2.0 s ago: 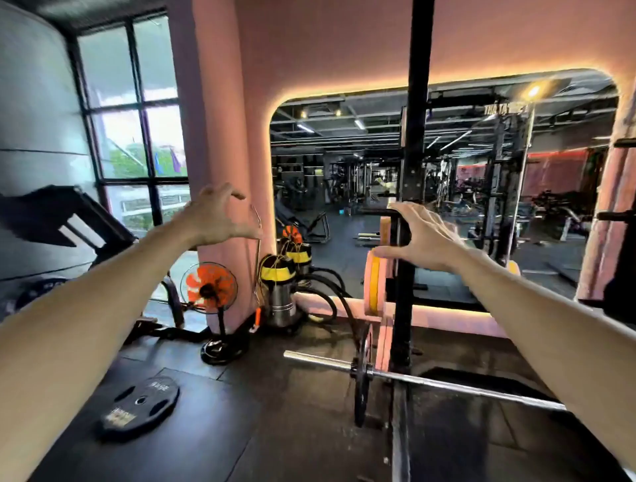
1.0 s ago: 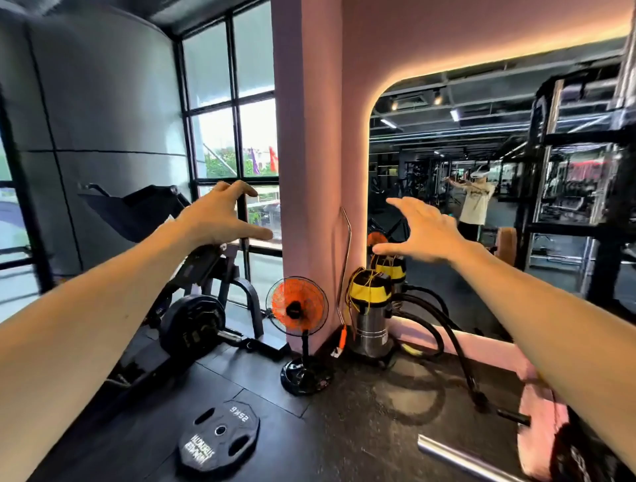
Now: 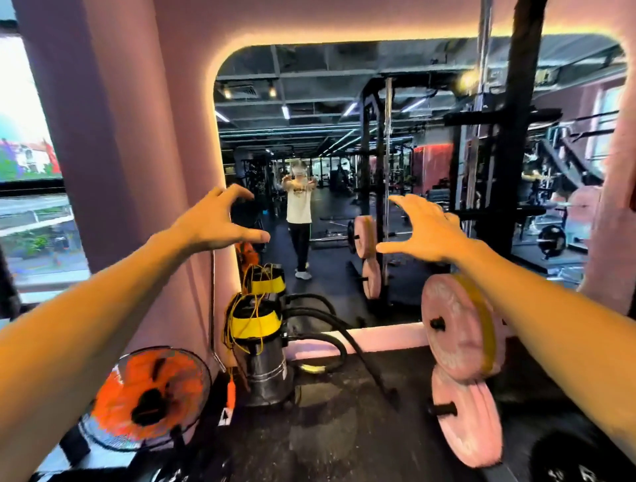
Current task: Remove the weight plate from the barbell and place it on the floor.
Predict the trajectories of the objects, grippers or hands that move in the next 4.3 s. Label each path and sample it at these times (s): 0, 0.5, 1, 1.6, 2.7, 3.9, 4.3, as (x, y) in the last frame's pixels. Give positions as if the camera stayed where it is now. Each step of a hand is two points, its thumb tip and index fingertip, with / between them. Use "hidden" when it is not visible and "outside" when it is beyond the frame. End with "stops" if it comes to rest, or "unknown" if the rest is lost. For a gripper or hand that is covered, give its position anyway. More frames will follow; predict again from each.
left hand: (271, 236)/(255, 197) (398, 212)/(391, 186) (488, 230)/(499, 201) (558, 289)/(584, 258) (550, 471)/(553, 454) outside outside
right hand: (377, 247)/(391, 194) (492, 234)/(518, 192) (620, 277)/outside outside outside outside outside

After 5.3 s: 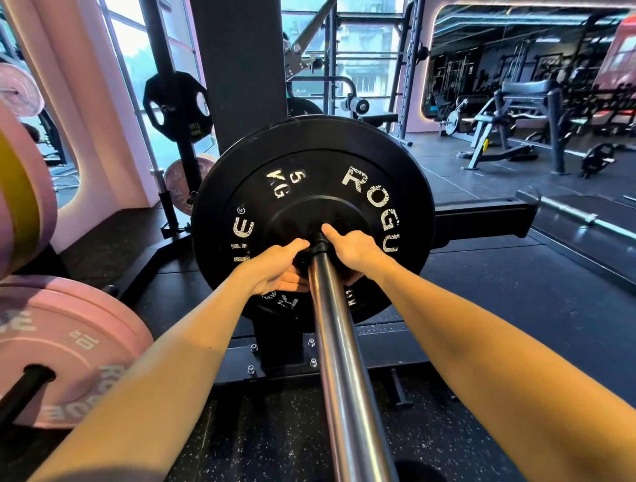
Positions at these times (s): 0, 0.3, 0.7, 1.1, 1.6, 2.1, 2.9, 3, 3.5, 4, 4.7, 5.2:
black barbell collar clamp: (319, 250) (318, 250) (320, 250) (323, 251) (325, 263) (334, 302) outside outside outside outside (523, 157) (465, 189)
left hand: (313, 244)/(311, 262) (313, 247)/(319, 259) (310, 246)/(325, 262) (309, 255)/(322, 273) (305, 272)/(310, 280) (311, 305)/(312, 318) outside/(338, 480) outside outside outside (495, 168)/(500, 131) (438, 192)/(450, 173)
right hand: (322, 225)/(335, 257) (325, 224)/(336, 253) (339, 229)/(340, 258) (351, 239)/(345, 263) (354, 257)/(350, 266) (366, 288)/(365, 305) (428, 444)/outside outside outside outside (545, 144)/(547, 151) (480, 189)/(484, 190)

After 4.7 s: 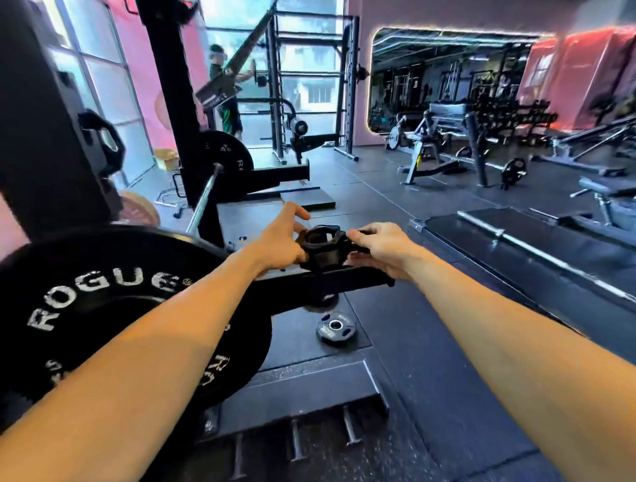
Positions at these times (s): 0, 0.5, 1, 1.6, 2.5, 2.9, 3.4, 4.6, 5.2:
black barbell collar clamp: (326, 247) (319, 254) (313, 256) (318, 259) stops
black Rogue 5 kg weight plate: (124, 333) (124, 333) (124, 333) (124, 333) (150, 327) (167, 317) (170, 308) (125, 446) outside
left hand: (301, 259)/(306, 222) (294, 258)/(308, 236) (294, 262)/(295, 249) (281, 252)/(284, 228) outside (1, 367)/outside outside outside unknown
right hand: (346, 233)/(349, 240) (334, 252)/(336, 254) (332, 253)/(331, 255) (336, 241)/(344, 243) (224, 286)/(239, 273) (226, 322)/(253, 283) (242, 324)/(237, 310) outside outside

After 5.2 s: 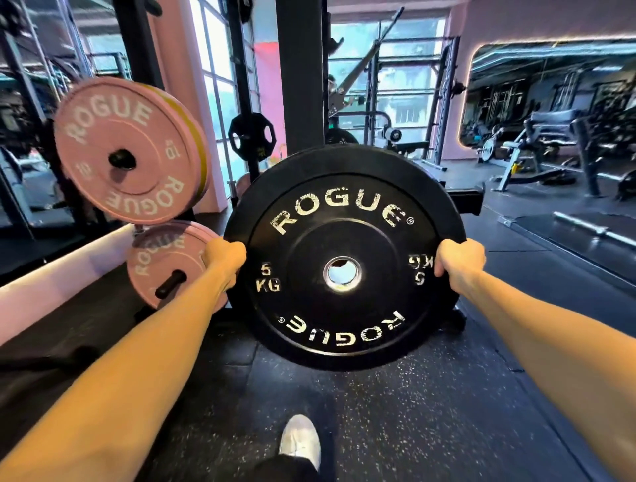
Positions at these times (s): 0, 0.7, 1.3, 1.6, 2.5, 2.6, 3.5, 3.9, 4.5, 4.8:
black Rogue 5 kg weight plate: (343, 263) (347, 0) outside outside outside outside outside outside outside outside
left hand: (238, 252)/(237, 247) outside outside outside outside outside outside outside outside outside
right hand: (441, 270)/(441, 261) outside outside outside outside outside outside outside outside outside

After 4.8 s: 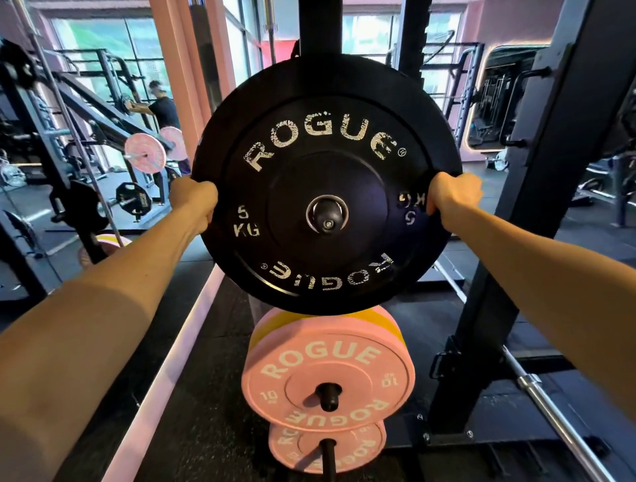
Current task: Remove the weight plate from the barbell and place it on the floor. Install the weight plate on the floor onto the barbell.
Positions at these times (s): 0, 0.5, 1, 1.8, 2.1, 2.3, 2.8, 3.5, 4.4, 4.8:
black Rogue 5 kg weight plate: (327, 199) (325, 184) (323, 175) (323, 174) (321, 176) (321, 176) (321, 176) hidden hidden hidden
left hand: (202, 202)/(204, 191) (218, 191)/(217, 179) (227, 183)/(226, 174) (251, 196)/(213, 182) (282, 183)/(267, 181) (312, 165)/(301, 153) (519, 160)/(488, 136) outside outside outside
right hand: (434, 204)/(434, 199) (417, 187)/(417, 180) (405, 176)/(404, 171) (396, 182)/(417, 162) (403, 190)/(413, 160) (413, 181)/(421, 157) outside unknown

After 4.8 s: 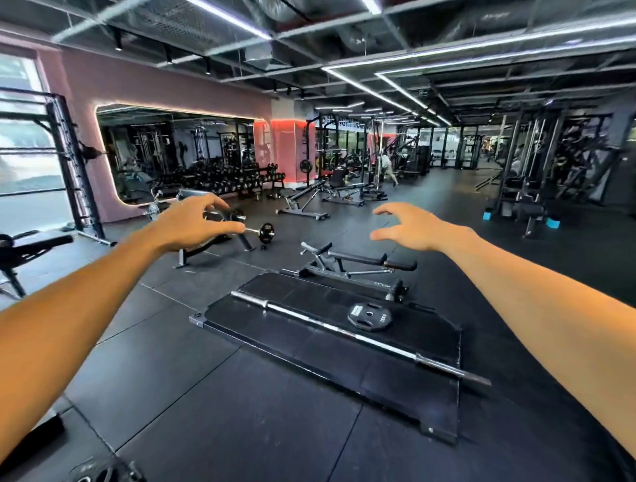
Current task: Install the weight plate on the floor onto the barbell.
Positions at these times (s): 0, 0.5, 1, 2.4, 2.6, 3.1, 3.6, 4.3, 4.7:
left hand: (250, 226)/(233, 214) (229, 199)/(211, 192) (200, 179)/(187, 175) (80, 170)/(65, 169) (60, 167)/(44, 167) outside outside outside outside
right hand: (366, 234)/(370, 213) (297, 200)/(298, 188) (253, 181)/(252, 172) (113, 173)/(109, 168) (91, 170)/(87, 165) (18, 173)/(9, 167) outside outside outside

